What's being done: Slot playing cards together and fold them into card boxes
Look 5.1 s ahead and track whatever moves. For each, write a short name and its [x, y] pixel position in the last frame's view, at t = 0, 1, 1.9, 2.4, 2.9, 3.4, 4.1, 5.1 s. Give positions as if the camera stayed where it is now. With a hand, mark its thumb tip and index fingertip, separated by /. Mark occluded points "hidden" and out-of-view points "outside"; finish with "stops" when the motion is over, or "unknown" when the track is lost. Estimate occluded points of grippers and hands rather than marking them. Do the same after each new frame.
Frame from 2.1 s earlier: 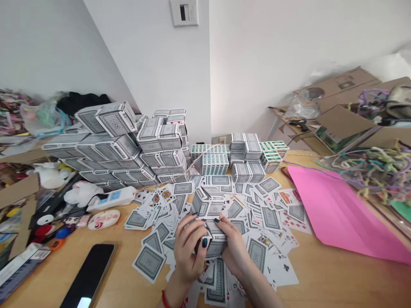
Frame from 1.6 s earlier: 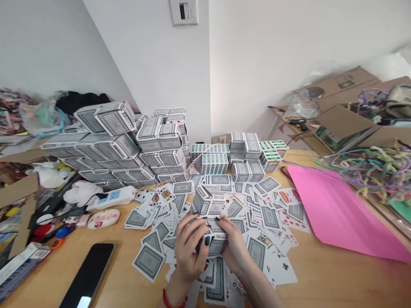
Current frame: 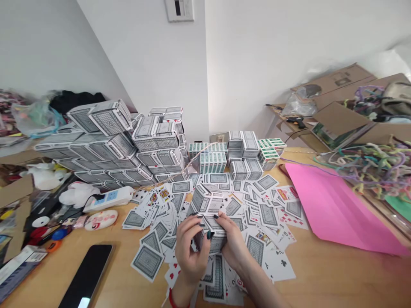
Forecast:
L-shaped playing card box: [209, 220] [210, 220] [211, 218] [210, 216] [209, 217] [208, 215] [213, 219] [225, 220]
left hand: [202, 234]/[203, 229] [200, 238]/[207, 228] [208, 230]/[212, 226] [205, 240]/[214, 228] [201, 242]/[206, 225] [215, 236]/[216, 222] [208, 228]/[207, 214] [221, 217]/[222, 202]
right hand: [216, 218]/[216, 215] [218, 218]/[219, 217] [218, 213]/[219, 212] [216, 215]/[218, 213] [214, 213]/[215, 210] [214, 212]/[213, 205] [223, 200]/[220, 201] [237, 196]/[232, 189]

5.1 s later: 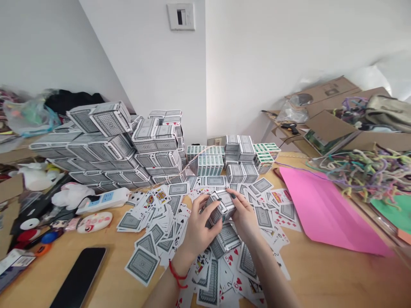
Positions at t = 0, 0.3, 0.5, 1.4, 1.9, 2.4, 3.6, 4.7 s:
left hand: [217, 219]/[219, 203] [218, 217]/[219, 204] [215, 219]/[215, 206] [209, 222]/[206, 208] [209, 223]/[204, 209] [207, 223]/[204, 209] [209, 224]/[206, 207] [212, 219]/[214, 205]
right hand: [233, 198]/[229, 191] [229, 199]/[225, 191] [228, 199]/[225, 190] [228, 199]/[224, 191] [228, 197]/[224, 192] [228, 198]/[224, 192] [228, 199]/[223, 193] [227, 199]/[221, 194]

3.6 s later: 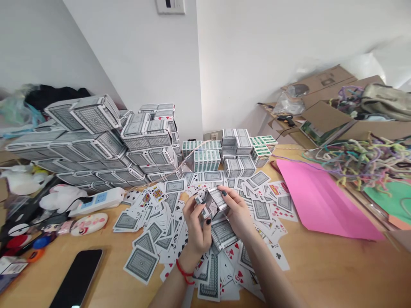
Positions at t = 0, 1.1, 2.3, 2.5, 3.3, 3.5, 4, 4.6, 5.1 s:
L-shaped playing card box: [218, 218] [217, 219] [217, 219] [218, 219] [217, 228] [219, 229] [210, 220] [208, 221] [207, 226]
left hand: [207, 220]/[203, 204] [210, 215]/[211, 201] [211, 214]/[203, 193] [212, 214]/[206, 194] [230, 215]/[224, 192] [235, 218]/[224, 191] [191, 200]/[202, 193] [202, 208]/[205, 196] [208, 205]/[212, 201]

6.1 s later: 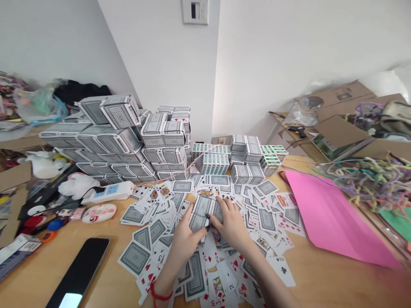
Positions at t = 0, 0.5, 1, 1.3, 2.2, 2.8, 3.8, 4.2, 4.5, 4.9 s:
L-shaped playing card box: [205, 214] [206, 216] [211, 211] [212, 213] [211, 224] [213, 211] [202, 209] [199, 215] stops
left hand: [203, 228]/[195, 202] [204, 233]/[198, 210] [192, 218]/[199, 209] [199, 219]/[204, 208] [193, 197]/[203, 203] [192, 200]/[199, 200] [176, 208]/[171, 198] [178, 209]/[170, 198] [180, 209]/[173, 197] [180, 209]/[175, 197]
right hand: [213, 214]/[215, 199] [214, 214]/[219, 198] [224, 222]/[224, 197] [227, 214]/[225, 202] [223, 201]/[217, 198] [227, 207]/[228, 194] [224, 186]/[216, 184] [229, 183]/[214, 185] [217, 183]/[206, 187] [216, 185]/[205, 188]

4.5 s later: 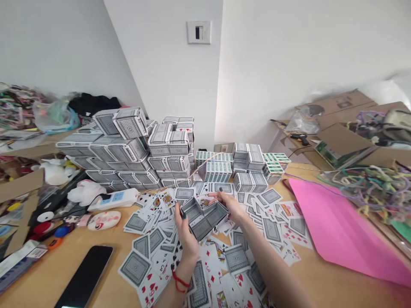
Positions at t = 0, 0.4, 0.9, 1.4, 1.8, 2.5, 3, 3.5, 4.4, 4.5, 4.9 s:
L-shaped playing card box: [202, 222] [202, 222] [203, 221] [220, 206] [223, 190] [212, 189] [212, 197] [218, 200] [224, 218] [225, 218] [218, 200]
left hand: [183, 217]/[177, 205] [184, 217]/[178, 204] [185, 215]/[180, 202] [210, 202]/[207, 179] [215, 190]/[217, 175] [205, 185]/[200, 168] [209, 189]/[205, 172] [220, 204]/[216, 177] [223, 194]/[226, 179] [223, 192]/[227, 177] [213, 185]/[212, 169]
right hand: [220, 191]/[209, 195] [219, 193]/[208, 196] [220, 196]/[211, 198] [239, 182]/[224, 185] [231, 202]/[232, 171] [241, 189]/[237, 180] [242, 186]/[238, 172] [235, 200]/[230, 175] [232, 197]/[222, 180] [233, 194]/[223, 180] [244, 187]/[236, 174]

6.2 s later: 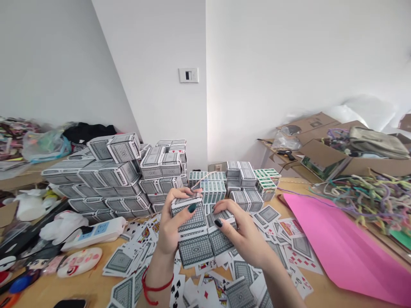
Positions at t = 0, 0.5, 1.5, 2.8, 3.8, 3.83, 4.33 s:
L-shaped playing card box: [199, 232] [205, 220] [218, 210] [209, 194] [214, 197] [215, 199] [211, 242]
left hand: [193, 203]/[188, 202] [207, 206]/[195, 189] [206, 199]/[209, 190] [196, 199]/[185, 176] [201, 201]/[194, 180] [200, 201]/[194, 181] [203, 215]/[207, 192]
right hand: [220, 219]/[217, 217] [222, 211]/[223, 205] [221, 210]/[217, 201] [238, 199]/[234, 186] [243, 197]/[241, 178] [244, 197]/[241, 178] [221, 214]/[214, 203]

